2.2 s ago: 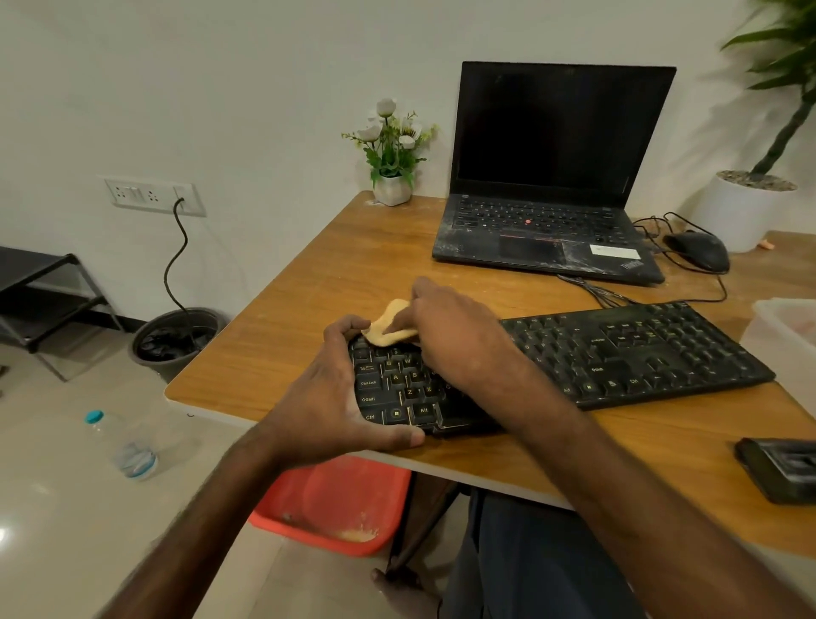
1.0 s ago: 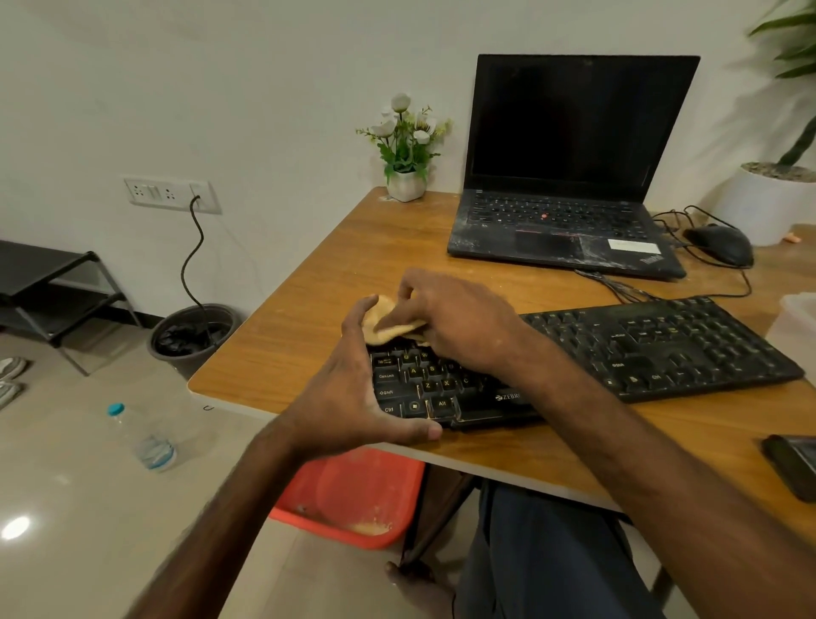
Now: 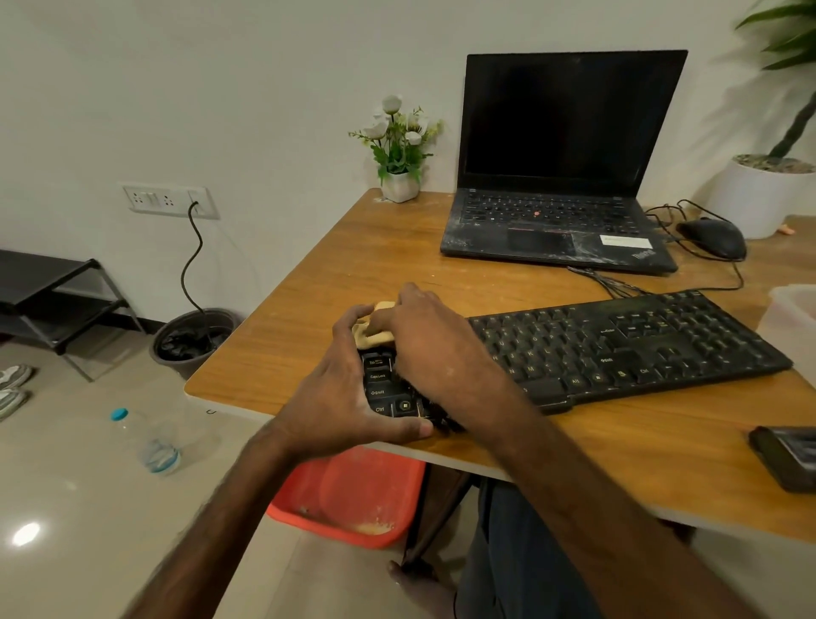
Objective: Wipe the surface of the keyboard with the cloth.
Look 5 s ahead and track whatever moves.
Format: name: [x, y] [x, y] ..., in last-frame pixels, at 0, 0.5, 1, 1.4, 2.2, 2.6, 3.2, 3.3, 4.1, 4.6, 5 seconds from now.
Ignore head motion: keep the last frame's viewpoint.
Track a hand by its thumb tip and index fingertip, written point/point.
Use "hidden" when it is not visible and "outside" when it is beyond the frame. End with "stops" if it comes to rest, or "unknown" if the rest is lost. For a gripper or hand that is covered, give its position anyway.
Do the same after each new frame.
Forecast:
yellow cloth: [371, 328] [445, 332] [406, 337] [375, 345] [531, 323] [457, 332] [428, 344] [482, 331] [518, 327] [433, 344] [404, 341]
left hand: [433, 434]/[381, 298] [432, 435]/[382, 298] [431, 436]/[378, 297] [426, 438]/[375, 300] [432, 438]/[384, 310] stops
right hand: [386, 341]/[360, 313] [447, 346]/[456, 324] [429, 353]/[411, 323] [388, 362]/[368, 332] [549, 339]/[540, 317] [478, 352]/[469, 323] [445, 359]/[426, 324] [495, 342]/[480, 316] [522, 346]/[520, 321] [445, 365]/[433, 331] [393, 377]/[391, 352]

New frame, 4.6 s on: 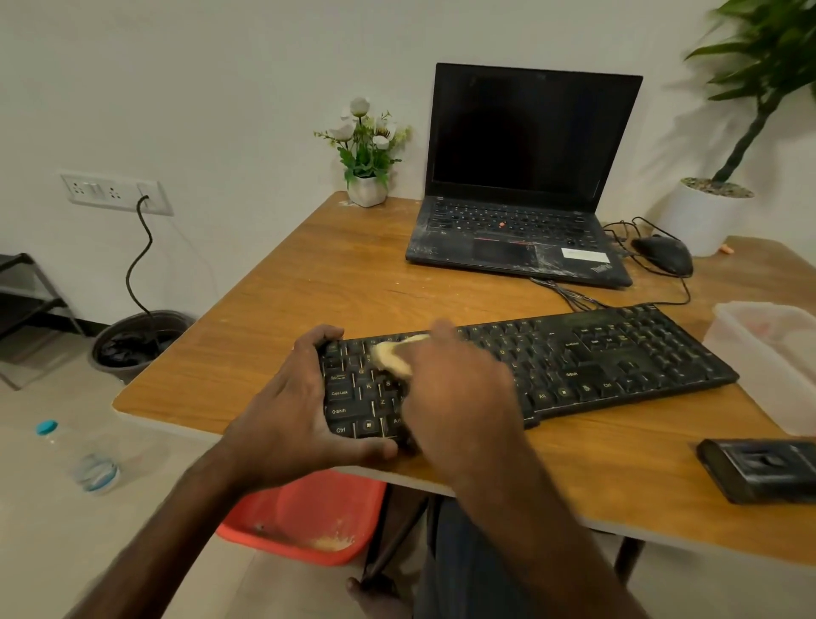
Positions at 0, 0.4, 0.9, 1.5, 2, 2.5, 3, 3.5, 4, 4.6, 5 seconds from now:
yellow cloth: [394, 356] [364, 353] [395, 351] [530, 362] [465, 350] [348, 384] [375, 372] [525, 374] [501, 361] [500, 377] [416, 419]
left hand: [392, 461]/[348, 322] [388, 452]/[345, 320] [397, 460]/[345, 317] [397, 458]/[345, 324] [397, 459]/[347, 325] [393, 442]/[351, 338] [384, 438]/[347, 327] [401, 453]/[350, 325] [401, 455]/[352, 326] [377, 492]/[346, 323] [378, 484]/[346, 324]
right hand: [405, 379]/[395, 343] [351, 392]/[350, 364] [383, 384]/[391, 357] [526, 380]/[529, 351] [473, 373]/[464, 334] [355, 405]/[358, 368] [342, 415]/[342, 366] [517, 393]/[518, 365] [498, 378]/[495, 342] [497, 394]/[491, 318] [372, 510]/[387, 462]

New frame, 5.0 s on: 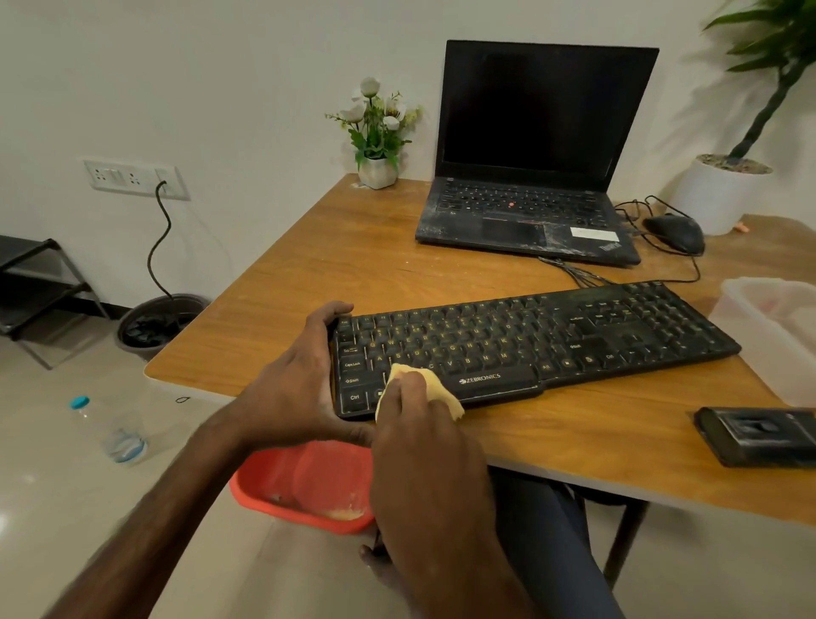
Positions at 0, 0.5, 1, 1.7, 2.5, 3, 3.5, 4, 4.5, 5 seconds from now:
yellow cloth: [423, 387] [395, 396] [417, 381] [467, 381] [347, 400] [475, 315] [516, 292] [347, 346] [361, 390] [346, 340]
left hand: [388, 444]/[357, 298] [391, 446]/[357, 305] [393, 444]/[367, 309] [393, 447]/[368, 309] [385, 431]/[358, 304] [387, 448]/[356, 288] [387, 450]/[354, 289] [390, 446]/[347, 280] [388, 447]/[351, 287] [388, 426]/[355, 290]
right hand: [382, 468]/[396, 425] [399, 418]/[388, 350] [420, 408]/[414, 344] [464, 413]/[462, 348] [349, 451]/[327, 391] [475, 336]/[477, 314] [516, 306]/[526, 305] [355, 362]/[320, 348] [369, 416]/[320, 387] [354, 380]/[328, 340]

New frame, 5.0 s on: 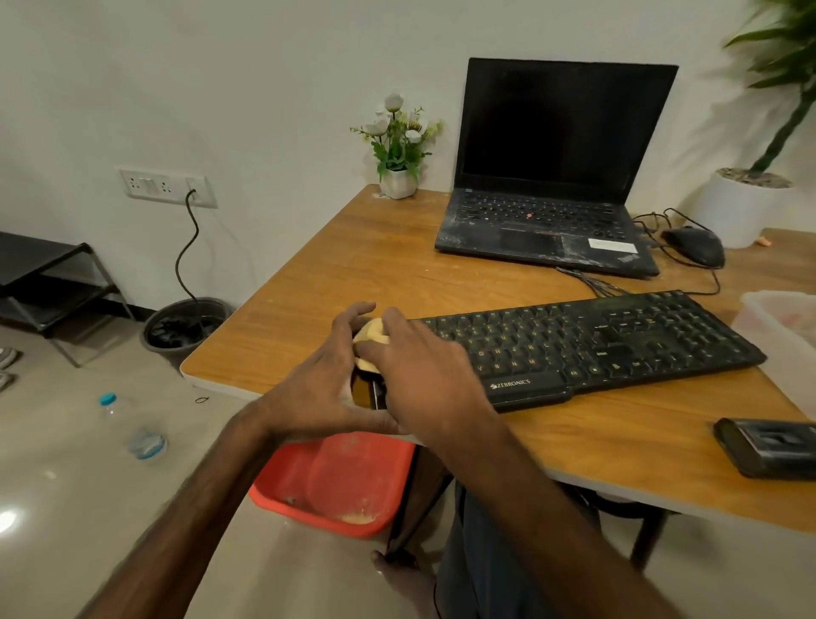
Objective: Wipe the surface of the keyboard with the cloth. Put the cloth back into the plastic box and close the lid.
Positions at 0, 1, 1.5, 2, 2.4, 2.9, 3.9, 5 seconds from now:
yellow cloth: [371, 342] [529, 376] [596, 387] [725, 375] outside outside outside outside
left hand: [411, 425]/[380, 295] [401, 418]/[378, 314] [536, 329]/[487, 270] [734, 333]/[692, 340] outside outside outside outside
right hand: [378, 381]/[354, 342] [537, 391]/[518, 336] [629, 343]/[603, 337] [768, 343]/[736, 335] outside outside outside/[815, 344] outside

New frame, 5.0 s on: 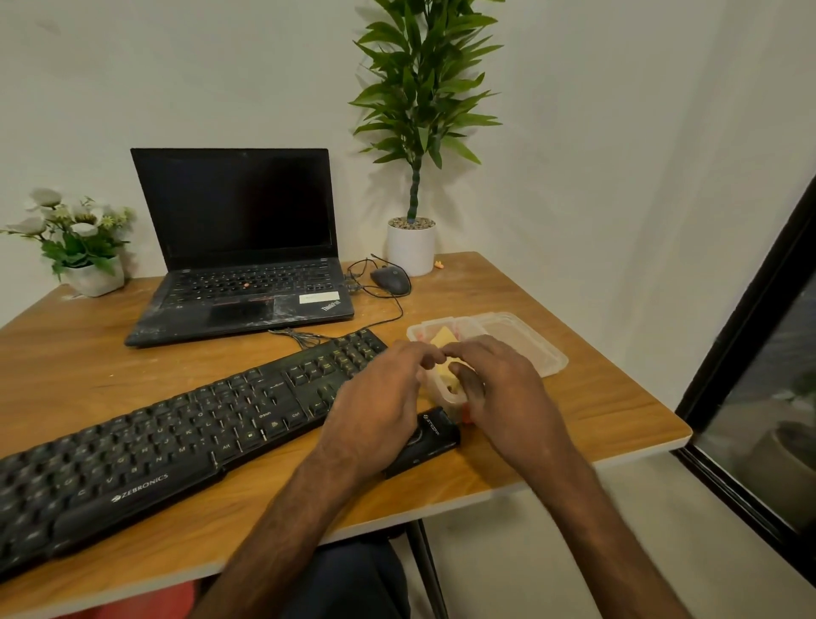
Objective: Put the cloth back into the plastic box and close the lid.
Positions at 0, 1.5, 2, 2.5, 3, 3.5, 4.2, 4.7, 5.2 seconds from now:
clear plastic box with red latches: [456, 368] [456, 368] [456, 368] [463, 390] [469, 393] [465, 390] [465, 388] [459, 318] [443, 279]
clear plastic lid: [525, 342] [525, 342] [524, 348] [533, 383] [535, 310] [471, 365] [464, 366] [459, 300] [441, 264]
small black carton: [427, 438] [441, 364] [452, 385] [452, 385] [452, 385] [452, 385] [452, 385] hidden hidden
left hand: [422, 372]/[444, 354] [447, 411]/[438, 342] [468, 421]/[448, 373] [470, 432]/[447, 403] [450, 405]/[434, 371] [453, 404]/[423, 349] [459, 429]/[435, 369] [435, 352]/[447, 302] [428, 312]/[434, 270]
right hand: [452, 369]/[439, 346] [444, 351]/[439, 336] [523, 398]/[524, 377] [524, 432]/[536, 426] [631, 261]/[654, 263] [502, 392]/[524, 374] [469, 431]/[464, 401] [458, 339]/[459, 318] [441, 298]/[438, 280]

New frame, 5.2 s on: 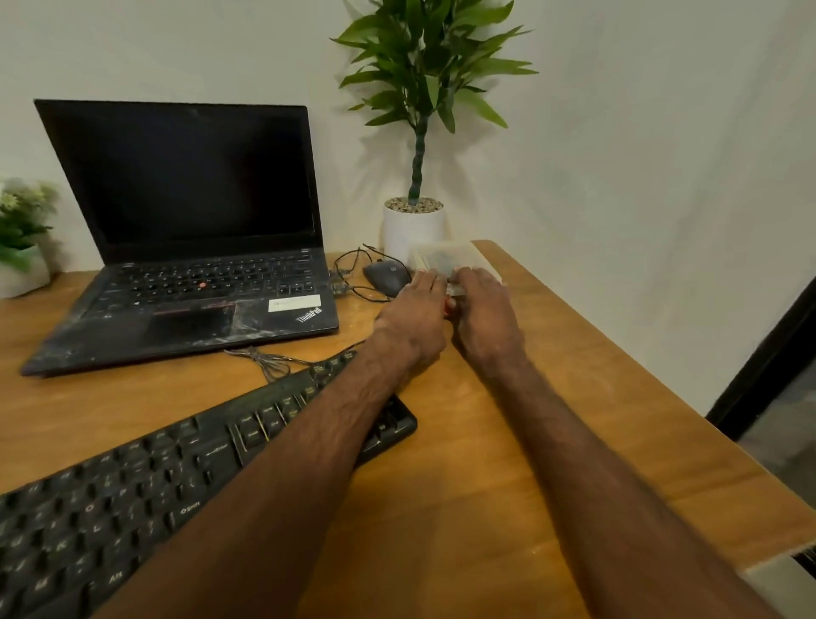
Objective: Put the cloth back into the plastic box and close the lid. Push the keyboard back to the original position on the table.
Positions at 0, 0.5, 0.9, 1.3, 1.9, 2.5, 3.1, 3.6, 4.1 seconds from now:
black keyboard: [179, 479] [179, 479] [179, 479] [131, 500] [146, 480] [133, 468] [176, 352] [198, 312] [164, 312]
left hand: [435, 324]/[444, 269] [448, 321]/[446, 265] [407, 375]/[410, 299] [260, 546]/[199, 407] outside outside [14, 447]/outside [67, 369]/outside [115, 378]/[32, 296]
right hand: [453, 305]/[449, 281] [437, 310]/[455, 267] [411, 336]/[417, 304] [322, 424]/[357, 358] [304, 458]/[358, 379] [284, 493]/[351, 372] [296, 392]/[355, 297] [306, 331]/[364, 262] [276, 333]/[324, 264]

